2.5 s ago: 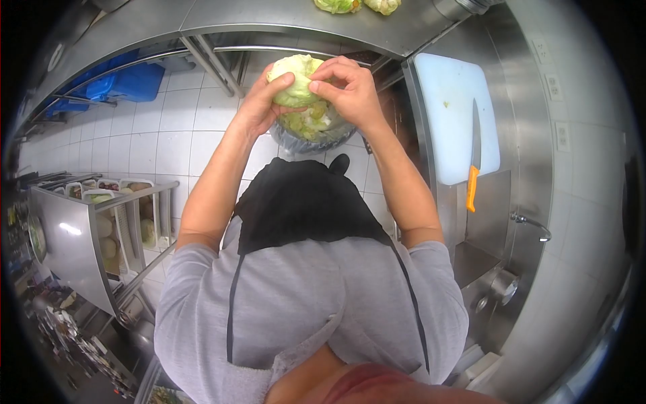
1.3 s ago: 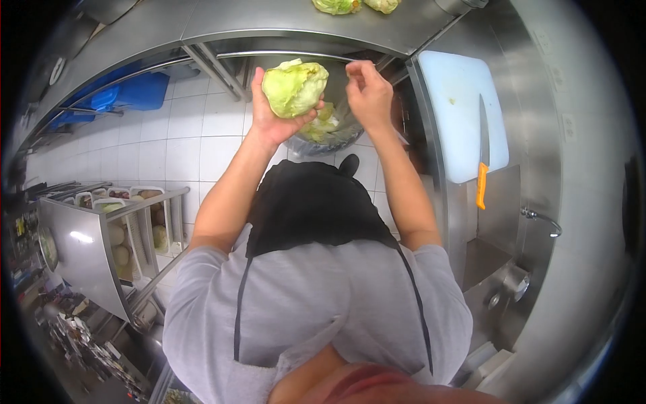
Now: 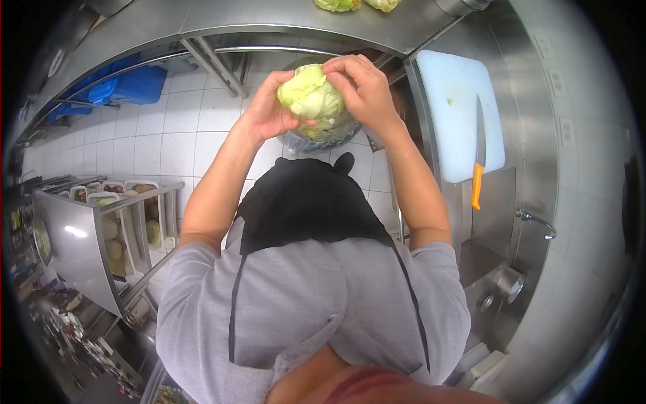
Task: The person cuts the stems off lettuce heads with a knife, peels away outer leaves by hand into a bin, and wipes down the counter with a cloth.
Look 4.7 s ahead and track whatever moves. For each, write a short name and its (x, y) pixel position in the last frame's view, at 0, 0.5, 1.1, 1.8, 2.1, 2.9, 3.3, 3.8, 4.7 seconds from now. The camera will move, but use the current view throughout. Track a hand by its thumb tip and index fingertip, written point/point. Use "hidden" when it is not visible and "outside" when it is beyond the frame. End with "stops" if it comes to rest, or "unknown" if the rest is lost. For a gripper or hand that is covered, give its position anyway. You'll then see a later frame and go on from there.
pale green lettuce head: (311, 94) (314, 105) (318, 113) (303, 104) (298, 101) (296, 117) (293, 125) (290, 122) (296, 95)
torn green lettuce leaf: hidden hidden (324, 77) (338, 75) (343, 66) (325, 84) (315, 96) (322, 93) (346, 77)
left hand: (287, 66)/(319, 78) (292, 75)/(321, 91) (306, 105)/(325, 87) (280, 89)/(315, 82) (279, 85)/(310, 79) (296, 100)/(309, 96) (298, 108)/(308, 108) (295, 102)/(308, 104) (270, 70)/(305, 70)
right hand: (332, 75)/(331, 67) (325, 88)/(322, 75) (333, 69)/(333, 67) (328, 74)/(323, 75) (335, 73)/(329, 63) (316, 92)/(306, 81) (314, 108)/(313, 100) (314, 104)/(310, 98) (326, 81)/(327, 73)

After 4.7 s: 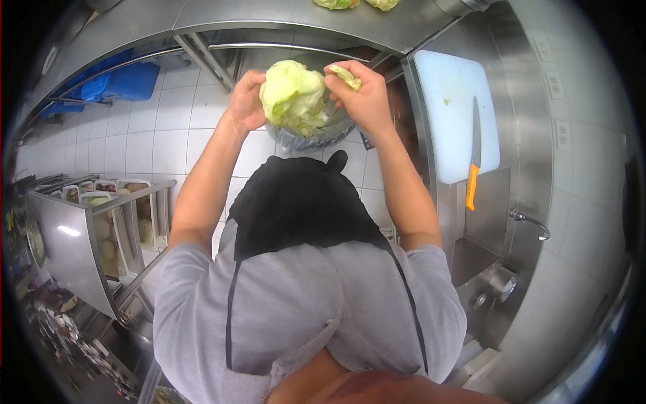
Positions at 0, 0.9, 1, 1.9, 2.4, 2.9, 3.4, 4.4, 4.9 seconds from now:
pale green lettuce head: (292, 94) (284, 71) (283, 71) (289, 77) (285, 75) (281, 80) (274, 90) (265, 87) (249, 100)
torn green lettuce leaf: (344, 77) (333, 90) (326, 95) (341, 96) (325, 95) (352, 77) (352, 80) hidden hidden
broad whitish lettuce leaf: hidden hidden hidden hidden hidden hidden hidden (296, 71) (316, 74)
left hand: (266, 69)/(301, 68) (260, 58)/(286, 52) (256, 57)/(285, 52) (253, 63)/(298, 60) (253, 61)/(286, 59) (254, 66)/(288, 64) (246, 76)/(280, 67) (236, 85)/(268, 64) (209, 90)/(263, 71)
right hand: (324, 81)/(324, 73) (312, 92)/(317, 73) (309, 93)/(315, 73) (318, 99)/(316, 92) (312, 89)/(315, 75) (330, 78)/(332, 73) (335, 81)/(339, 75) (297, 70)/(295, 64) (342, 59)/(333, 54)

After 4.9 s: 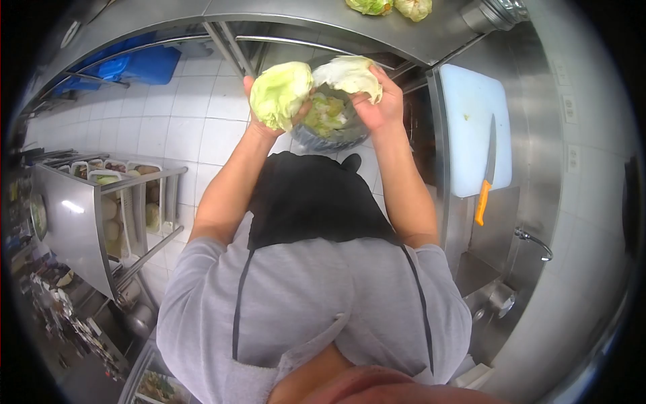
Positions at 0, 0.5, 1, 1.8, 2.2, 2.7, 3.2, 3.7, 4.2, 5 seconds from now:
pale green lettuce head: (280, 94) (272, 87) (316, 91) (303, 77) (310, 82) (316, 83) (321, 96) (325, 105) (320, 104) (312, 100)
thin pale lettuce leaf: hidden hidden hidden hidden hidden hidden (344, 80) (363, 81) (343, 103) hidden
left hand: (240, 79)/(296, 67) (238, 76)/(290, 68) (302, 99)/(301, 47) (319, 101)/(296, 43) (317, 100)/(307, 49) (312, 105)/(307, 52) (326, 106)/(316, 70) (311, 81)/(323, 78) (322, 95)/(316, 80) (315, 89)/(307, 79)
right hand: (375, 65)/(367, 59) (345, 85)/(349, 76) (349, 100)/(346, 83) (318, 100)/(328, 70) (318, 89)/(329, 78) (333, 85)/(338, 81) (347, 84)/(358, 72) (375, 78)/(382, 68) (334, 106)/(338, 87) (330, 125)/(329, 100)

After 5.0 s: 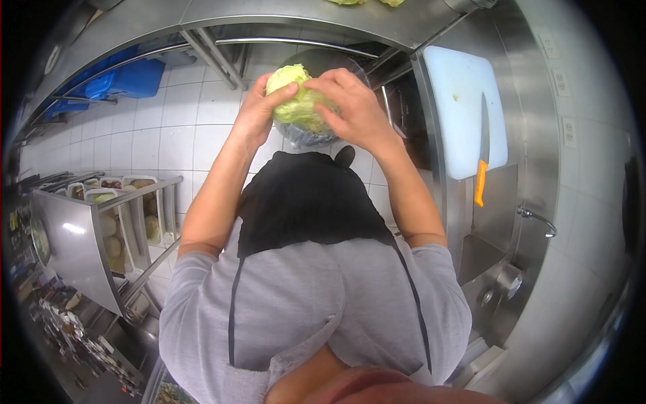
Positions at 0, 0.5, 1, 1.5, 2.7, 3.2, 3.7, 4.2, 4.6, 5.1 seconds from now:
pale green lettuce head: (294, 95) (291, 96) (299, 99) (292, 108) (294, 89) (447, 76) (493, 123) (488, 129) stops
knife with orange handle: (485, 151) (485, 151) (485, 151) (485, 151) (485, 151) (489, 150) (491, 158) (485, 175) (485, 171) (479, 149)
thin pale lettuce leaf: hidden hidden (341, 88) (336, 105) hidden hidden hidden hidden hidden hidden
left hand: (295, 84)/(287, 75) (293, 81)/(288, 77) (290, 83)/(299, 76) (271, 91)/(303, 84) (275, 72)/(308, 70) (455, 84)/(444, 54) (490, 137)/(499, 110) (486, 140)/(494, 116) stops
right hand: (314, 119)/(310, 93) (313, 105)/(315, 93) (326, 92)/(322, 82) (329, 105)/(325, 101) (370, 95)/(370, 89) (483, 165)/(488, 157) (488, 174)/(492, 169) (484, 194)/(485, 193) (486, 192)/(488, 191) (482, 173)/(483, 170)

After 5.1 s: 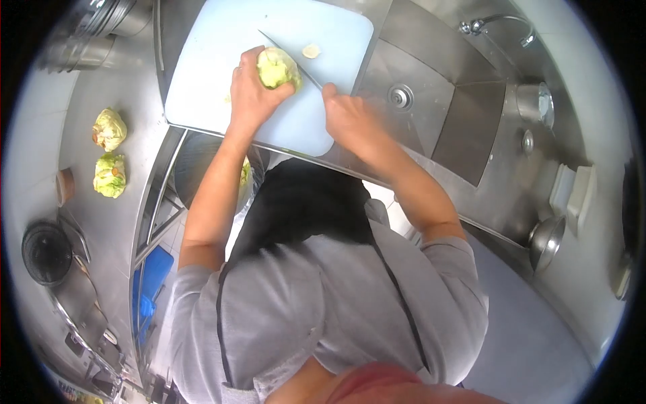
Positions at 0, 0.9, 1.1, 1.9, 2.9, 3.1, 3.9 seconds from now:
pale green lettuce head: (276, 70) (180, 206) (182, 224) (128, 269) (145, 246) (153, 262) (200, 301)
knife with orange handle: (314, 82) (306, 23) stops
pinkish-grey cloth: hidden hidden hidden hidden hidden (356, 102) (406, 116)
left hand: (290, 83)/(265, 50) (154, 209)/(179, 161) (159, 229)/(177, 186) (134, 282)/(121, 265) (135, 262)/(136, 229) (141, 277)/(142, 248) (190, 315)/(188, 296)
right hand: (340, 111)/(339, 104) (302, 44)/(301, 31) (220, 123)/(216, 117) (241, 146)/(242, 139) (423, 116)/(421, 112) (389, 113)/(388, 109) (415, 114)/(386, 90)

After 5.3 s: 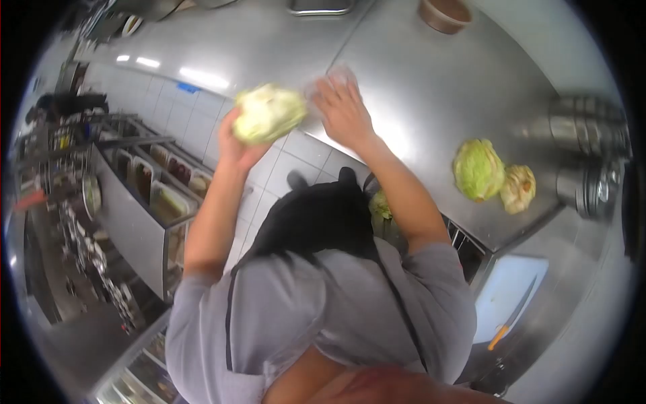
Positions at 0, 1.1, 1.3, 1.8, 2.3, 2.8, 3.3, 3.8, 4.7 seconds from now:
pale green lettuce head: (268, 113) (505, 71) (505, 83) (498, 85) stops
pinkish-grey cloth: (331, 93) (427, 140) (429, 142) (431, 142) (433, 131) (365, 146) (381, 280) (444, 289) (493, 258)
large green lettuce head: (478, 169) (478, 169) (478, 169) (478, 169) (478, 169) (478, 169) (478, 169) (478, 169) (445, 211)
left hand: (234, 107)/(265, 90) (506, 57)/(508, 63) (514, 77)/(511, 69) (519, 71)/(515, 64) (416, 90)/(423, 67) (349, 133)/(362, 104) (357, 214)/(369, 202) (480, 207)/(506, 176) (438, 252)/(460, 224)
right hand: (336, 108)/(329, 92) (406, 164)/(422, 144) (406, 164)/(423, 144) (407, 163)/(424, 144) (412, 124)/(439, 113) (362, 154)/(355, 143) (396, 273)/(399, 267) (458, 279)/(458, 267) (447, 282)/(477, 270)

